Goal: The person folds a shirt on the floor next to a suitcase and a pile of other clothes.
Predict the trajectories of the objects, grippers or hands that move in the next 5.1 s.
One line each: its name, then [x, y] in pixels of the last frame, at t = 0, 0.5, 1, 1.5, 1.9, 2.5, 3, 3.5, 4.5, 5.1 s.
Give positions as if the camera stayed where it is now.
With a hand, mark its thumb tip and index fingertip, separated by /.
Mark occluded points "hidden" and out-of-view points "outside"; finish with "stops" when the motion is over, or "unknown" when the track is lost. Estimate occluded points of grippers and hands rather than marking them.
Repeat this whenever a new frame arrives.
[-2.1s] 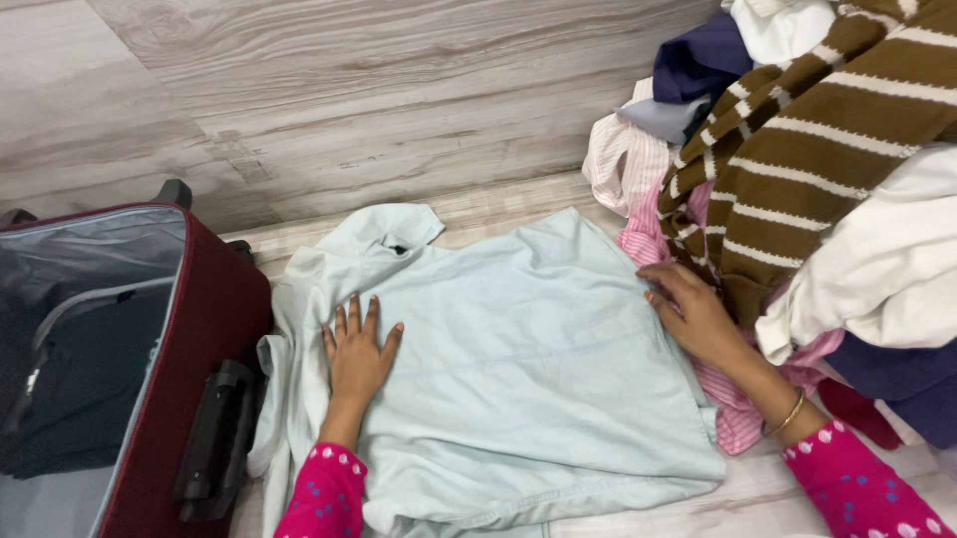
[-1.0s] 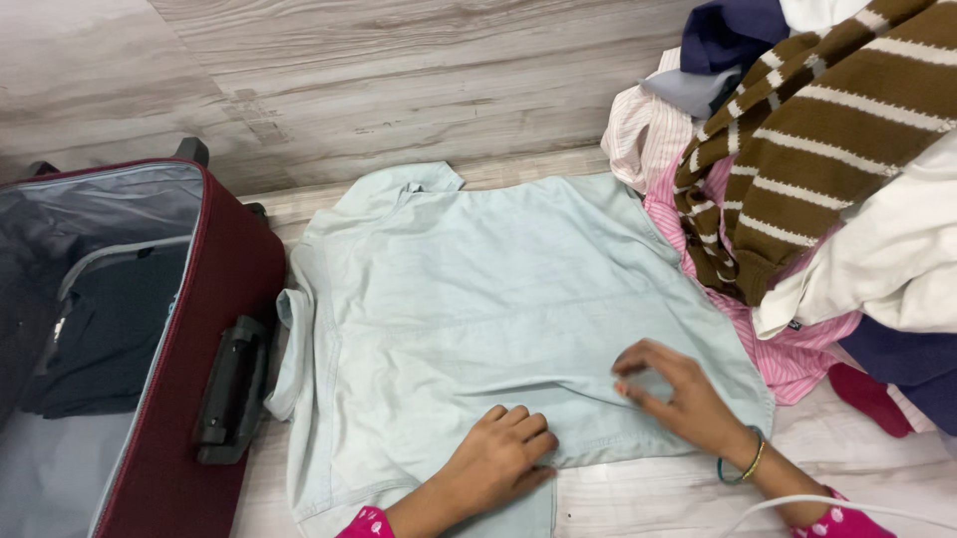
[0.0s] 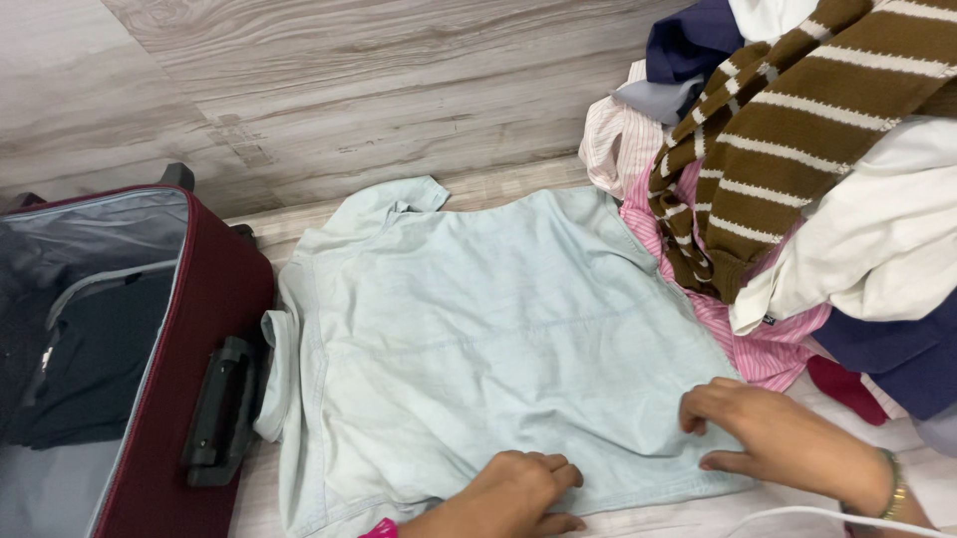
left hand: [563, 530]/[555, 495] [568, 525]/[568, 491] [554, 519]/[558, 498] [548, 347]/[538, 308] [487, 351]/[454, 304] [476, 345]/[438, 301] [481, 346]/[445, 301] [514, 346]/[477, 295] [345, 350]/[311, 319] [322, 328]/[283, 301]
right hand: [712, 466]/[687, 425] [684, 488]/[659, 466] [725, 485]/[700, 465] [566, 350]/[566, 303] [565, 387]/[567, 337] [593, 238]/[592, 224] [539, 247]/[548, 217] [511, 272]/[532, 235] [479, 307]/[496, 260] [473, 307]/[489, 259]

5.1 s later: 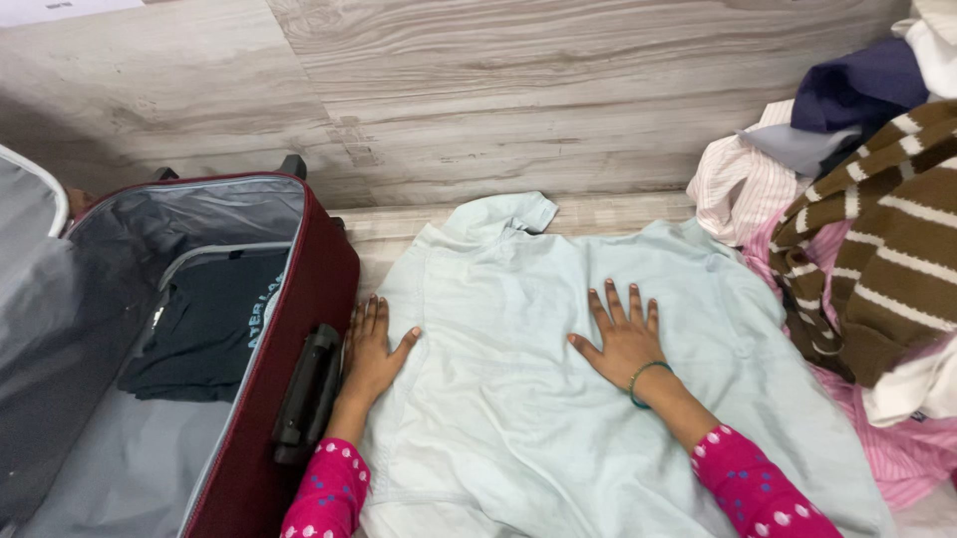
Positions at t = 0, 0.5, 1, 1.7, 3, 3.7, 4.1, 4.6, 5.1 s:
light blue shirt: [580, 377] [576, 393] [570, 379] [577, 351] [576, 377] [563, 350] [569, 355] [572, 366] [579, 366]
left hand: [415, 333]/[380, 300] [404, 332]/[385, 305] [441, 308]/[410, 285] [526, 380]/[521, 327] [581, 346]/[554, 296] [704, 457]/[708, 382] [667, 383]/[660, 337] [565, 318]/[533, 277] [565, 314]/[541, 264]
right hand: [571, 340]/[594, 291] [646, 378]/[654, 328] [618, 332]/[630, 297] [655, 445]/[649, 374] [686, 413]/[683, 351] [642, 254]/[660, 220] [636, 314]/[653, 266] [728, 302]/[743, 287] [678, 350]/[692, 302]

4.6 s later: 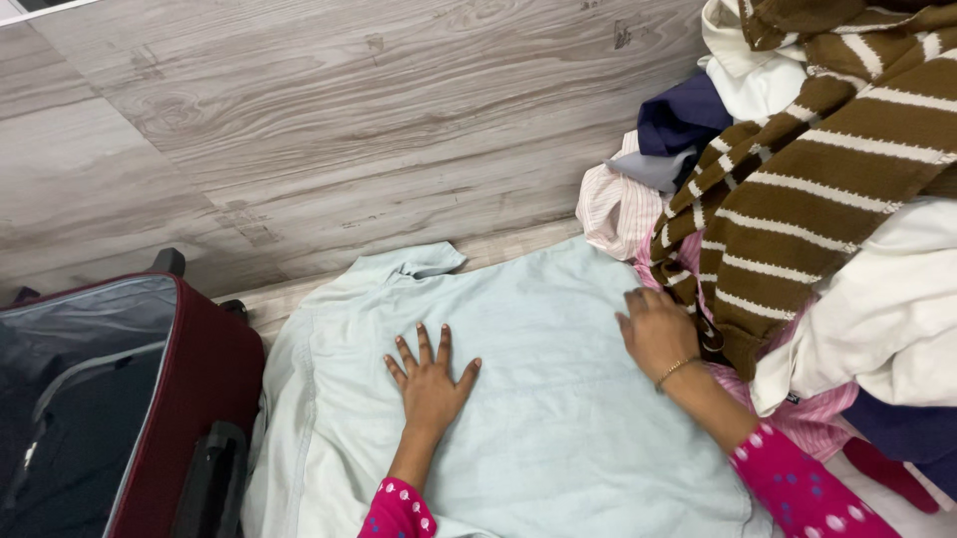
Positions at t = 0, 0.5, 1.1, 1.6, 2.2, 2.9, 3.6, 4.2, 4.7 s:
light blue shirt: [493, 409] [497, 409] [512, 439] [510, 442] [514, 434] [511, 428] [503, 391] [510, 402] [500, 409]
left hand: [479, 363]/[443, 328] [474, 361]/[441, 316] outside outside outside outside [504, 406]/[513, 369] outside/[586, 474] outside
right hand: [622, 318]/[632, 302] [587, 373]/[590, 324] [603, 528]/[587, 452] outside outside outside/[721, 511] [618, 374]/[610, 335] [615, 405]/[612, 352] [516, 410]/[519, 352]

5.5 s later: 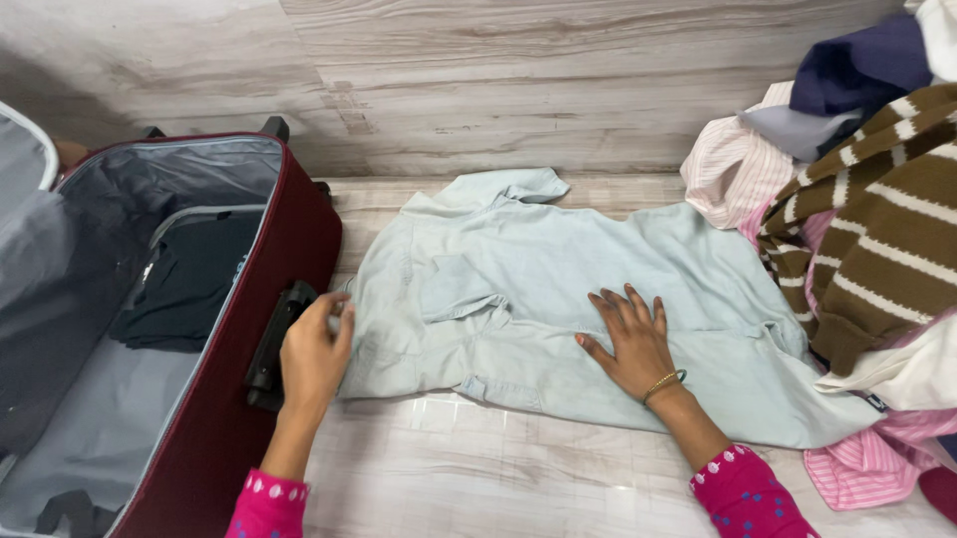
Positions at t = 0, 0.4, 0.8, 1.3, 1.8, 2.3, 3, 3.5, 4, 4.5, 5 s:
left hand: [350, 311]/[345, 301] [362, 377]/[350, 375] [341, 352]/[329, 357] [437, 385]/[423, 339] [436, 290]/[440, 277] [486, 276]/[500, 237] [436, 237]/[432, 229] [448, 392]/[445, 365] [416, 388]/[409, 349] [377, 363]/[389, 346] [367, 381]/[386, 363]
right hand: [579, 336]/[592, 295] [582, 337]/[594, 302] [582, 341]/[592, 303] [582, 343]/[591, 300] [585, 345]/[595, 307] [490, 279]/[486, 244] [507, 286]/[482, 294] [518, 307]/[506, 288] [540, 312]/[543, 279] [572, 320]/[593, 271] [574, 365]/[572, 311]

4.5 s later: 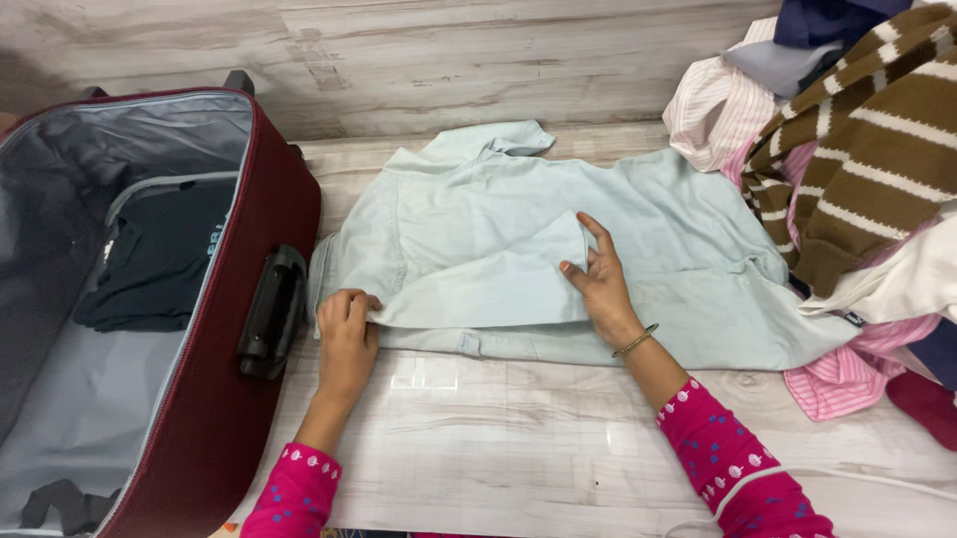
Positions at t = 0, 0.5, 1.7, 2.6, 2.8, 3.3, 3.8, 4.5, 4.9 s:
light blue shirt: [553, 262] [545, 265] [542, 254] [538, 256] [532, 261] [551, 256] [553, 326] [525, 322] [519, 320]
bright pink striped garment: [842, 371] [842, 371] [842, 371] [842, 371] [842, 371] [842, 371] [842, 371] [816, 324] [788, 342]
left hand: [365, 322]/[377, 304] [356, 340]/[374, 322] [515, 367]/[525, 318] [509, 373]/[518, 320] [502, 309]/[504, 294] [555, 302]/[553, 258] [514, 378]/[512, 326] [477, 281]/[464, 238] [478, 279]/[467, 235]
right hand: [560, 265]/[578, 216] [563, 311]/[559, 258] [486, 265]/[502, 261] [541, 218]/[549, 206] [620, 255]/[626, 243] [667, 316]/[675, 262] [620, 411]/[645, 339] [714, 265]/[722, 220] [811, 337]/[782, 323]

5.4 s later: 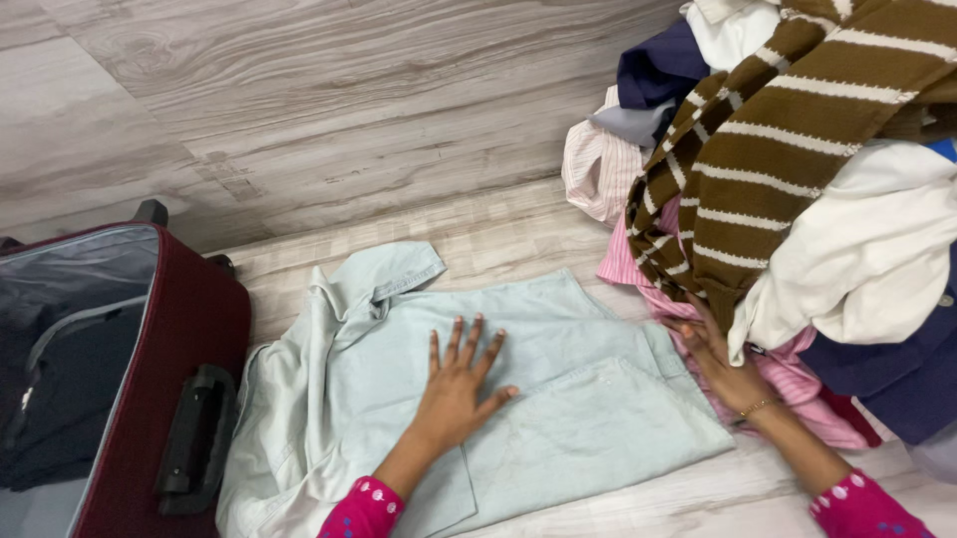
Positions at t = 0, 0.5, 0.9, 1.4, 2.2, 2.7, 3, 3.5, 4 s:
light blue shirt: [464, 396] [494, 410] [491, 403] [487, 381] [482, 431] [482, 432] [478, 425] [468, 455] [463, 458]
left hand: [516, 390]/[501, 331] [603, 458]/[600, 386] [497, 350]/[495, 297] [391, 292]/[374, 270] [378, 416]/[385, 395] [426, 429]/[404, 420] [531, 402]/[512, 344] [496, 441]/[483, 378] [494, 442]/[486, 381]
right hand: [683, 334]/[693, 299] [650, 358]/[634, 328] [550, 307]/[555, 273] [581, 260]/[552, 234] [657, 335]/[648, 326] [659, 391]/[644, 374] [568, 384]/[573, 324] [543, 430]/[543, 367] [675, 391]/[652, 365]

